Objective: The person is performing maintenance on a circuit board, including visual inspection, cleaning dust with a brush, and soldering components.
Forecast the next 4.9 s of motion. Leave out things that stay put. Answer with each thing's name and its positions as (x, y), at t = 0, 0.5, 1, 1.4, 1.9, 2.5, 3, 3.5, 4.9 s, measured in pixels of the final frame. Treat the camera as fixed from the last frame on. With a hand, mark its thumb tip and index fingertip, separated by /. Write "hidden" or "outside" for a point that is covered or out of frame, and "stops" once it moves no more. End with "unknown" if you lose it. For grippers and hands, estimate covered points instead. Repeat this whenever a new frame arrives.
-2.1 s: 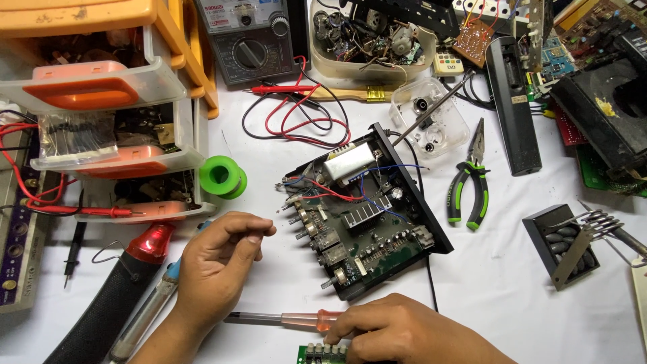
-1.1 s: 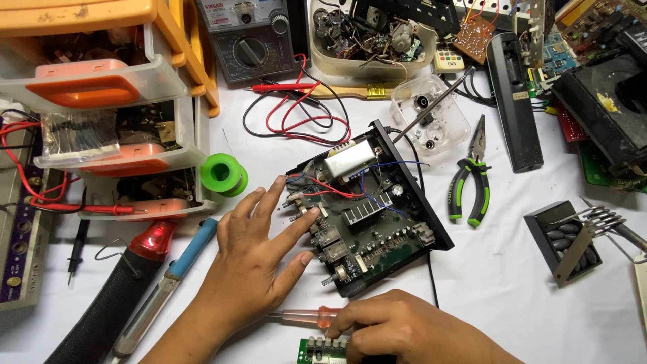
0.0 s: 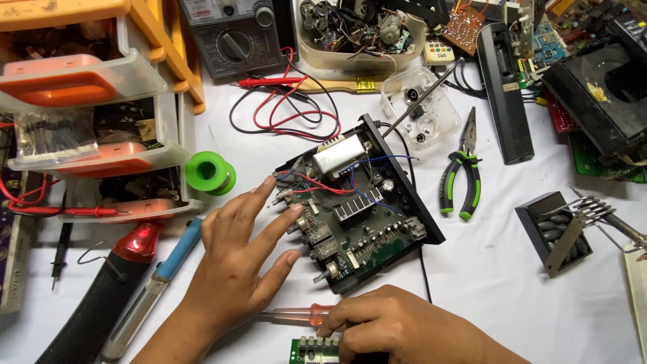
narrow green circuit board with ribbon cables: (326, 352) (450, 256) (480, 243) (476, 249) (473, 248) (471, 250) (472, 249) (472, 250) (335, 314)
left hand: (294, 254)/(298, 211) (275, 241)/(289, 232) (274, 244)/(292, 235) (274, 249)/(290, 242) (271, 247)/(288, 241) (267, 245)/(285, 242) (266, 239)/(278, 231) (264, 250)/(277, 244) (317, 326)/(335, 292)
right hand: (343, 356)/(354, 362) (469, 280)/(467, 267) (498, 267)/(500, 257) (496, 275)/(494, 265) (494, 275)/(492, 265) (491, 275)/(489, 266) (490, 275)/(490, 264) (492, 274)/(492, 267) (354, 340)/(351, 322)

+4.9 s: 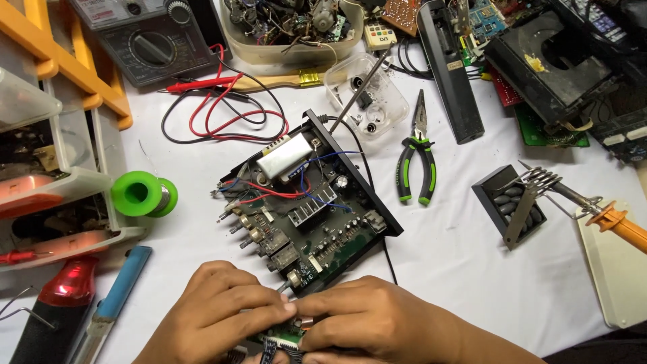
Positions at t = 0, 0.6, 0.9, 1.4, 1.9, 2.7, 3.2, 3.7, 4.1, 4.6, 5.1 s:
narrow green circuit board with ribbon cables: (288, 336) (298, 333) (299, 335) (293, 327) (296, 324) (293, 327) (288, 326) (280, 319) (282, 320) (282, 311) (280, 309)
left hand: (269, 353)/(289, 309) (253, 347)/(271, 301) (258, 347)/(277, 301) (261, 340)/(273, 293) (264, 333)/(274, 287) (258, 337)/(271, 290) (247, 339)/(267, 287) (240, 339)/(262, 286) (239, 347)/(255, 294) (247, 338)/(242, 297) (239, 339)/(244, 289)
right hand: (308, 362)/(305, 342) (387, 276)/(375, 267) (380, 206)/(381, 193) (380, 200)/(375, 197) (378, 201)/(373, 201) (376, 204)/(373, 203) (373, 222)/(372, 215) outside/(297, 305) (297, 340)/(286, 295) (306, 325)/(287, 291) (288, 336)/(281, 285)

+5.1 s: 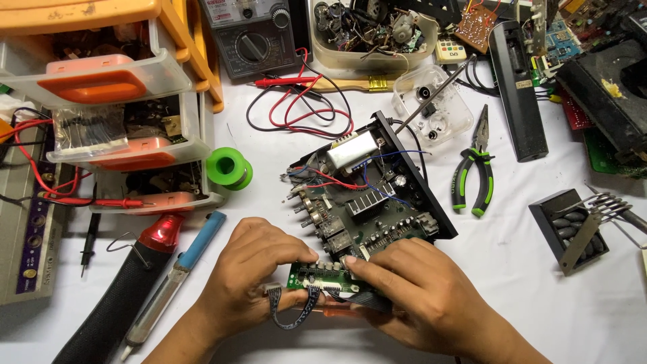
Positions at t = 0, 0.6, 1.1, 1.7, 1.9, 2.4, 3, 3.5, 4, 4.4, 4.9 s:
narrow green circuit board with ribbon cables: (344, 281) (336, 258) (333, 262) (328, 264) (329, 262) (328, 263) (327, 264) (335, 269) stops
left hand: (308, 298)/(312, 258) (289, 277)/(285, 234) (286, 269)/(298, 249) (285, 275)/(306, 254) (288, 266)/(306, 247) (290, 266)/(303, 244) (300, 275)/(304, 241) (314, 282)/(316, 250) (311, 279)/(317, 248) stops
right hand: (346, 307)/(348, 259) (386, 277)/(375, 235) (387, 268)/(376, 239) (384, 267)/(371, 244) (384, 268)/(373, 239) (380, 272)/(373, 239) (366, 325)/(372, 252) (386, 277)/(380, 258) stops

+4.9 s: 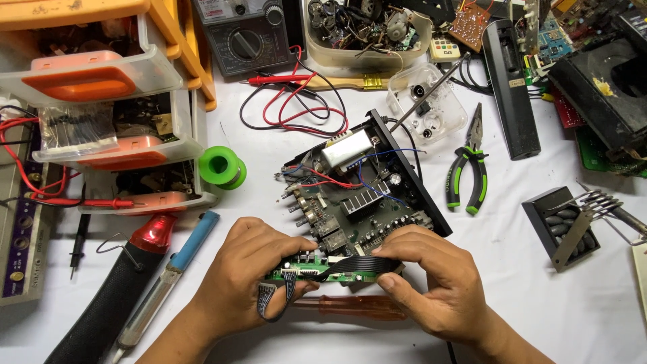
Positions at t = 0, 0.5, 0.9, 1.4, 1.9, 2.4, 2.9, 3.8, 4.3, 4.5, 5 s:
narrow green circuit board with ribbon cables: (330, 269) (329, 270) (329, 270) (329, 268) (332, 275) (334, 281) (332, 275) (329, 270) stops
left hand: (305, 279)/(311, 248) (305, 280)/(312, 249) (305, 278)/(311, 248) (307, 277)/(313, 247) (300, 286)/(314, 255) (306, 286)/(319, 259) (301, 279)/(314, 255) (303, 280)/(310, 249) stops
right hand: (383, 275)/(377, 257) (382, 275)/(376, 255) (382, 274)/(377, 256) (356, 291)/(351, 284) (351, 300)/(357, 294) (347, 301)/(354, 294) (356, 287)/(360, 295) (353, 290)/(364, 304) (362, 278)/(372, 300) stops

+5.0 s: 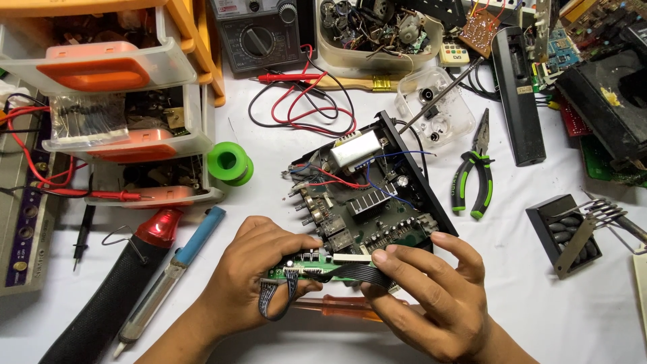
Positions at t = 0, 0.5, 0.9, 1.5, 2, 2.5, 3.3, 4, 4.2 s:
narrow green circuit board with ribbon cables: (334, 268) (334, 269) (334, 269) (334, 269) (334, 269) (334, 269) (334, 268) (335, 264) (338, 255)
left hand: (310, 278)/(317, 245) (308, 275)/(316, 246) (308, 276)/(316, 246) (308, 277)/(316, 245) (309, 279)/(317, 248) (315, 285)/(317, 247) (308, 276)/(316, 245) (311, 276)/(315, 242) (309, 273)/(306, 236)
right hand: (369, 278)/(380, 298) (368, 280)/(380, 297) (369, 285)/(379, 295) (371, 283)/(383, 297) (371, 282)/(379, 297) (373, 279)/(380, 298) (368, 287)/(379, 293) (384, 290)/(393, 296) (397, 277)/(428, 261)

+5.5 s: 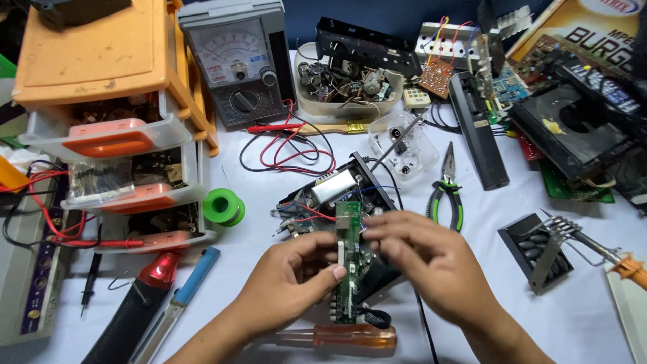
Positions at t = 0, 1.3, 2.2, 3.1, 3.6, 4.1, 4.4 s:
narrow green circuit board with ribbon cables: (349, 263) (334, 262) stops
right hand: (384, 243)/(365, 238) (381, 257)/(365, 243) stops

